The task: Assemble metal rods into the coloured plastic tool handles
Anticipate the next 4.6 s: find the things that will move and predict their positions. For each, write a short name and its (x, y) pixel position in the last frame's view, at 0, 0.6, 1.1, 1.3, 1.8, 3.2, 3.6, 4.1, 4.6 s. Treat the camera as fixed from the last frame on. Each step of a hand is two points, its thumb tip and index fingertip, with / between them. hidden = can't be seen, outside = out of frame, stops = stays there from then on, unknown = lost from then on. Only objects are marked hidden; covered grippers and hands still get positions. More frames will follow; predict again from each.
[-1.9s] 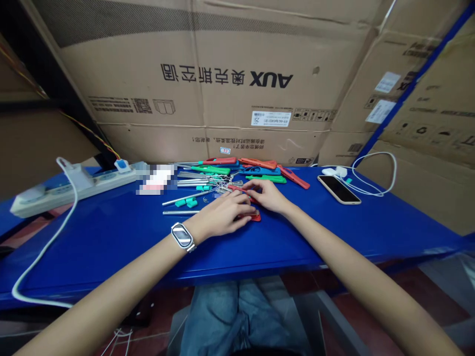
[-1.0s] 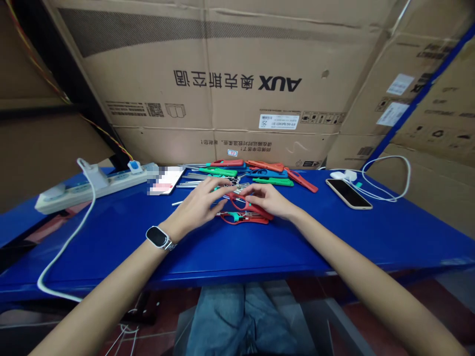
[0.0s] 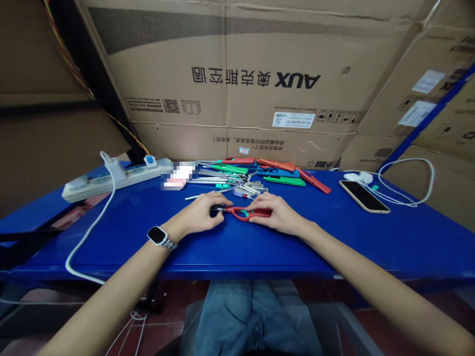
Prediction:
red lighter handle with metal rod: (243, 215) (243, 215) (245, 214) (245, 214) (244, 207) (232, 213) stops
small screwdriver with clear and red handle: hidden hidden hidden hidden hidden (243, 189) (243, 177) (239, 183) (254, 176)
left hand: (221, 212)/(236, 207) (233, 211)/(238, 210) (235, 212)/(236, 213) (234, 212)/(233, 213) (227, 205)/(224, 203) (225, 209)/(232, 206) (206, 193)/(216, 194) (209, 194)/(218, 196) (233, 196)/(231, 192)
right hand: (249, 220)/(243, 212) (252, 220)/(243, 214) (253, 214)/(252, 212) (255, 212)/(255, 211) (259, 216)/(256, 213) (244, 197)/(246, 195) (236, 172)/(236, 178) (231, 184)/(229, 193) (248, 172)/(245, 180)

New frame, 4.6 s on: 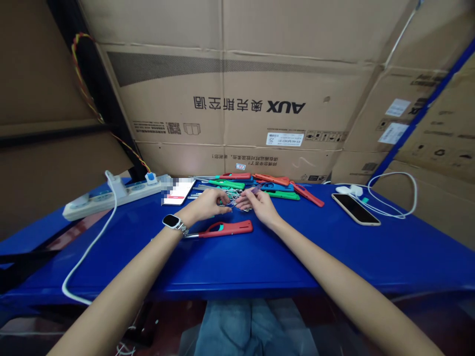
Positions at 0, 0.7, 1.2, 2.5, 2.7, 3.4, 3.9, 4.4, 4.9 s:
red lighter handle with metal rod: (229, 228) (229, 228) (229, 228) (229, 228) (229, 228) (229, 228) (229, 228) (229, 228) (239, 226)
left hand: (231, 212)/(229, 208) (228, 209)/(227, 210) (231, 211)/(230, 214) (236, 211)/(234, 214) (236, 212)/(233, 216) (236, 212)/(233, 216) (236, 212)/(234, 215) (239, 213)/(236, 218) (249, 231)/(244, 227)
right hand: (245, 190)/(242, 196) (241, 189)/(239, 198) (247, 186)/(245, 194) (245, 189)/(244, 198) (243, 190)/(243, 199) (240, 193)/(241, 201) (243, 191)/(243, 199) (241, 192)/(242, 201) (247, 193)/(250, 204)

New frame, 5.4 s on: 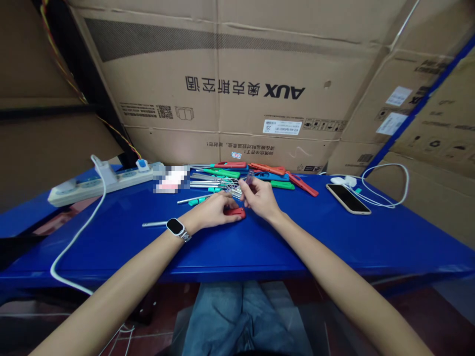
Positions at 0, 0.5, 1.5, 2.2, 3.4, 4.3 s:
left hand: (243, 218)/(236, 214) (242, 218)/(237, 214) (252, 175)/(250, 176) (252, 174)/(254, 178) (252, 175)/(248, 174) (243, 215)/(240, 213)
right hand: (238, 181)/(241, 192) (235, 184)/(239, 195) (243, 183)/(240, 187) (245, 183)/(247, 185) (241, 185)/(252, 183) (242, 182)/(239, 176)

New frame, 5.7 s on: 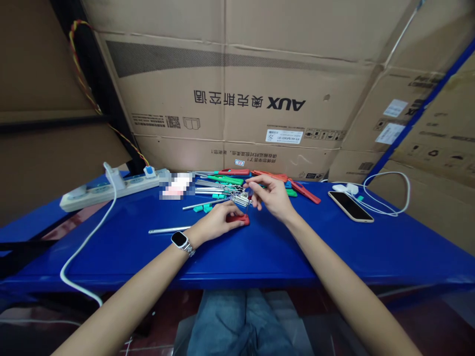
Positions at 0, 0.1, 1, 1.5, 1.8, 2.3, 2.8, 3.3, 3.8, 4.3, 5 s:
red lighter handle with metal rod: (234, 220) (234, 220) (233, 219) (225, 223) (233, 226) (219, 202) (176, 216) (203, 203) (217, 205) (211, 212) (211, 218)
small screwdriver with clear and red handle: (251, 193) (250, 193) (248, 192) (262, 208) (255, 210) (260, 216) stops
left hand: (248, 223)/(245, 220) (248, 223)/(246, 221) (248, 223)/(246, 220) (217, 230)/(220, 218) (222, 227)/(227, 224) (203, 188)/(200, 190) (204, 180)/(201, 192) (218, 201)/(218, 205) (224, 209)/(215, 214) (225, 211)/(217, 216) (228, 216)/(220, 218)
right hand: (247, 183)/(247, 185) (244, 183)/(253, 185) (246, 186)/(245, 185) (253, 210)/(259, 215) (253, 213)/(257, 212) (221, 214)/(228, 216) (208, 215)/(207, 209) (246, 180)/(247, 187) (253, 184)/(257, 188) (249, 190)/(249, 191) (238, 206)/(242, 207)

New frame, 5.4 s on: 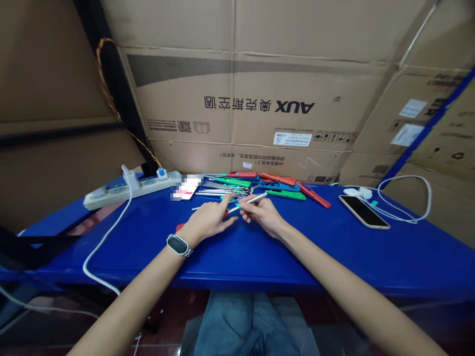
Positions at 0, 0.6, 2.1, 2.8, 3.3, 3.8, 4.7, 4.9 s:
red lighter handle with metal rod: (221, 214) (226, 211) (244, 199) (261, 210) (251, 189) (243, 178) (235, 177) (236, 178)
left hand: (235, 217)/(233, 198) (231, 216)/(232, 199) (243, 207)/(237, 204) (236, 186)/(239, 182) (226, 187)/(233, 185) (221, 176)/(225, 177) (222, 180)/(222, 183) (227, 184)/(227, 188)
right hand: (239, 204)/(240, 204) (243, 198)/(247, 201) (235, 209)/(235, 205) (251, 190)/(256, 196) (261, 198)/(261, 193) (252, 181)/(251, 178) (246, 180)/(244, 180) (246, 180)/(244, 179)

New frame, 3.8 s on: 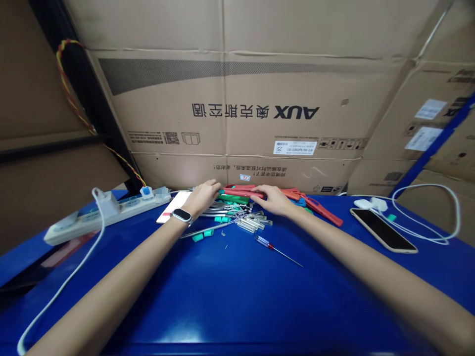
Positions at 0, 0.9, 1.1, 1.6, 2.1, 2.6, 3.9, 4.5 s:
left hand: (217, 192)/(221, 192) (218, 196)/(218, 200) (224, 201)/(223, 205) (228, 204)/(227, 210) (236, 203)/(239, 200) (231, 207)/(239, 204) (217, 195)/(225, 193) (230, 197)/(234, 194)

